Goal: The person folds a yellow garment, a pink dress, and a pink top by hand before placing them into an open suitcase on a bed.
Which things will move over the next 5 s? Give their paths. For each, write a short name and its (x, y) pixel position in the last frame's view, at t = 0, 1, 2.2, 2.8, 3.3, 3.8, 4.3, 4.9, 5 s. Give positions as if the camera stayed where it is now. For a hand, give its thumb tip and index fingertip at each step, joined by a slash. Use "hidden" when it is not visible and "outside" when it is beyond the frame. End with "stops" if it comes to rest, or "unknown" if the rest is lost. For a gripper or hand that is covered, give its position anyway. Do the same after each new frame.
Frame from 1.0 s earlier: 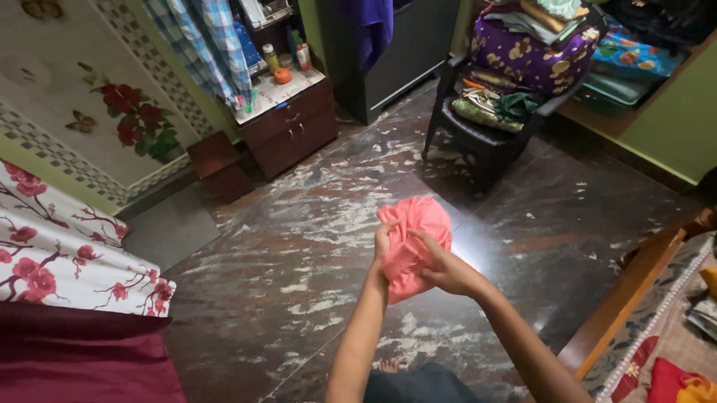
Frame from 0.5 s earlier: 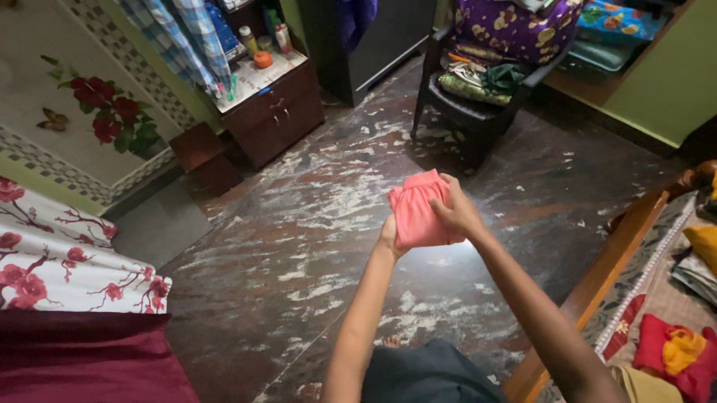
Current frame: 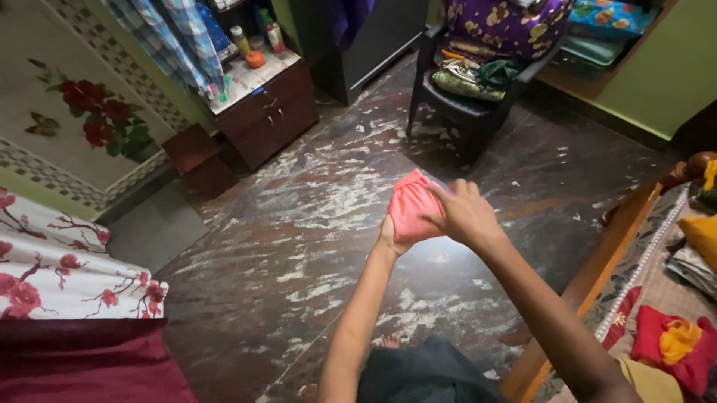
folded light pink top: (416, 208) (400, 203) (392, 196) (441, 186) (485, 187) (495, 196) (465, 184) (489, 204) (494, 207)
left hand: (397, 195)/(423, 191) (360, 196)/(399, 179) (359, 177)/(403, 163) (416, 164)/(462, 162) (444, 168)/(491, 166) (453, 171)/(489, 172) (439, 181)/(478, 175) (452, 184)/(483, 178) (456, 185)/(490, 181)
right hand: (422, 220)/(430, 185) (406, 230)/(386, 218) (397, 179)/(401, 150) (442, 220)/(429, 191) (514, 182)/(514, 168) (521, 206)/(524, 199) (476, 201)/(475, 183) (529, 204)/(525, 193) (528, 208)/(526, 194)

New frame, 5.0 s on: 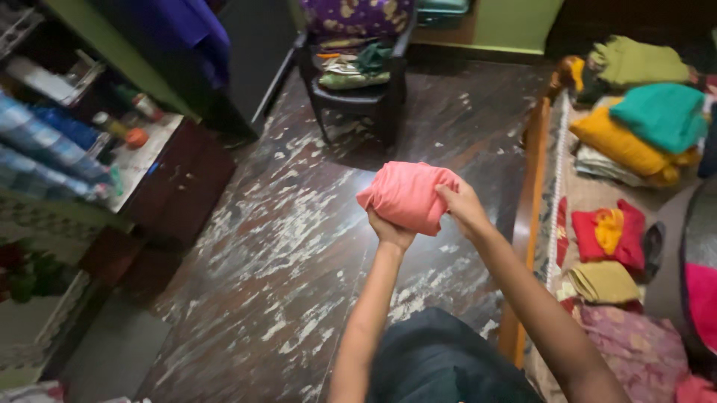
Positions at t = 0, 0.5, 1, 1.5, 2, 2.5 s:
folded light pink top: (408, 196) (495, 196) (630, 264) (559, 343) (583, 329) (636, 294)
left hand: (364, 195)/(393, 175) (463, 171)/(507, 175) (545, 234)/(550, 244) (585, 322)/(647, 307) (593, 324)/(591, 317) (628, 284)/(624, 283)
right hand: (435, 183)/(429, 170) (511, 191)/(499, 185) (650, 281)/(646, 273) (579, 350)/(597, 339) (669, 373)/(663, 367) (637, 332)/(650, 328)

